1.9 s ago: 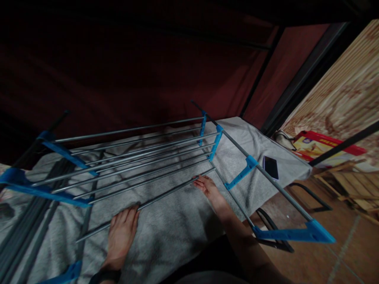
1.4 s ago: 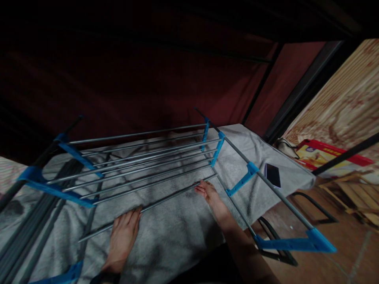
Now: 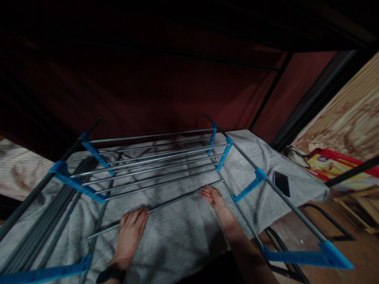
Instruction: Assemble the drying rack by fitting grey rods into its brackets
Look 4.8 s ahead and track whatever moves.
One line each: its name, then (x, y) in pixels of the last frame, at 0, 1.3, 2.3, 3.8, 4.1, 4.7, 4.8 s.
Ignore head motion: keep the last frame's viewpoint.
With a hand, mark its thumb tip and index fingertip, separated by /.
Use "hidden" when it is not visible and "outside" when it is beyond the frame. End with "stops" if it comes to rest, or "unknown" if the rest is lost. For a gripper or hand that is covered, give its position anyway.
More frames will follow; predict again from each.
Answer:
grey metal rod: (166, 204) (172, 201) (172, 201) (179, 203) (179, 205) stops
left hand: (148, 218)/(149, 211) (137, 221)/(142, 209) (143, 217)/(144, 210) (174, 214)/(179, 204) (174, 214)/(180, 206) (172, 216)/(178, 209) (171, 216)/(178, 208)
right hand: (207, 186)/(207, 188) (208, 188)/(210, 190) (196, 194)/(197, 194) (199, 197)/(199, 194) stops

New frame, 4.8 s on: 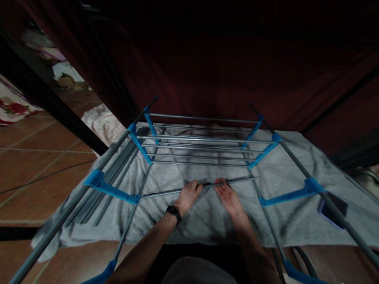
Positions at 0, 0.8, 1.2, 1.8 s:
grey metal rod: (203, 186) (208, 166) (257, 151) (192, 187)
left hand: (196, 191)/(202, 187) (192, 178)/(193, 166) (190, 182)/(190, 169) (186, 194)/(193, 189)
right hand: (223, 185)/(223, 182) (213, 165)/(209, 162) (245, 158)/(241, 150) (190, 191)/(185, 188)

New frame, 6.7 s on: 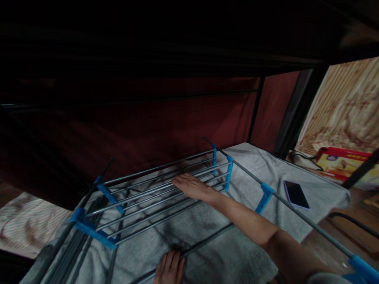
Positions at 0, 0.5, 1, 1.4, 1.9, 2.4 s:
grey metal rod: (198, 245) (184, 260) stops
left hand: (176, 265)/(184, 257) (146, 233)/(151, 223) (103, 191)/(97, 191) (105, 201)/(104, 205) (110, 210)/(106, 214) (110, 212)/(106, 215)

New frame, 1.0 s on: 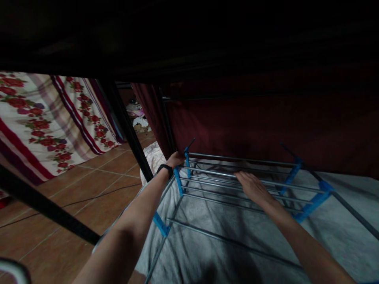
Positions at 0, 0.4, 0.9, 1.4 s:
left hand: (188, 156)/(184, 154) (186, 162)/(184, 164) (187, 169)/(185, 170) (188, 170)/(185, 171)

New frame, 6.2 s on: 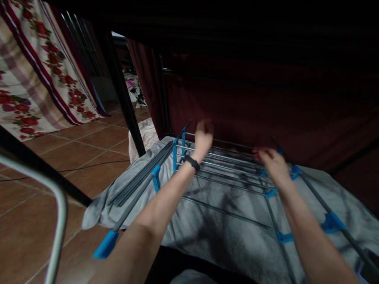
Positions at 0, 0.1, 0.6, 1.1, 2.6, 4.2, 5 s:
grey metal rod: (216, 209) (216, 209) (215, 204) (218, 199) (220, 206) (214, 211) (216, 208)
left hand: (210, 130)/(211, 125) (223, 169)/(227, 162) (202, 206)/(206, 203) (201, 198)/(203, 198) (202, 207)/(207, 209) (201, 210)/(205, 213) (205, 212)/(206, 210)
right hand: (249, 161)/(245, 158) (229, 188)/(226, 184) (227, 214)/(229, 211) (247, 219)/(250, 218) (262, 218)/(261, 217) unknown

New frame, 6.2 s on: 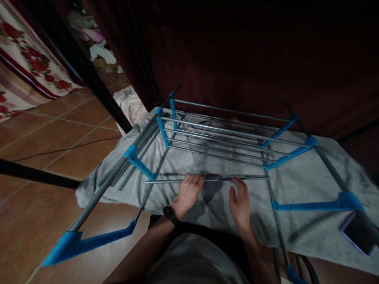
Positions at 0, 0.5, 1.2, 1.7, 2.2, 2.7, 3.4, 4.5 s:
grey metal rod: (207, 179) (217, 172) (250, 156) (240, 161) (211, 175) (213, 180) (213, 188) (210, 190)
left hand: (200, 184)/(204, 181) (209, 186)/(217, 180) (211, 187)/(216, 173) (209, 180)/(213, 165) (187, 181)/(192, 177) (183, 184)/(187, 181) (190, 191)/(193, 189) (195, 193)/(197, 189)
right hand: (231, 189)/(231, 181) (233, 177)/(225, 171) (242, 159)/(240, 155) (240, 159)/(241, 157) (239, 166)/(237, 165) (259, 178)/(257, 178) (248, 190)/(246, 191) (247, 196)/(246, 196)

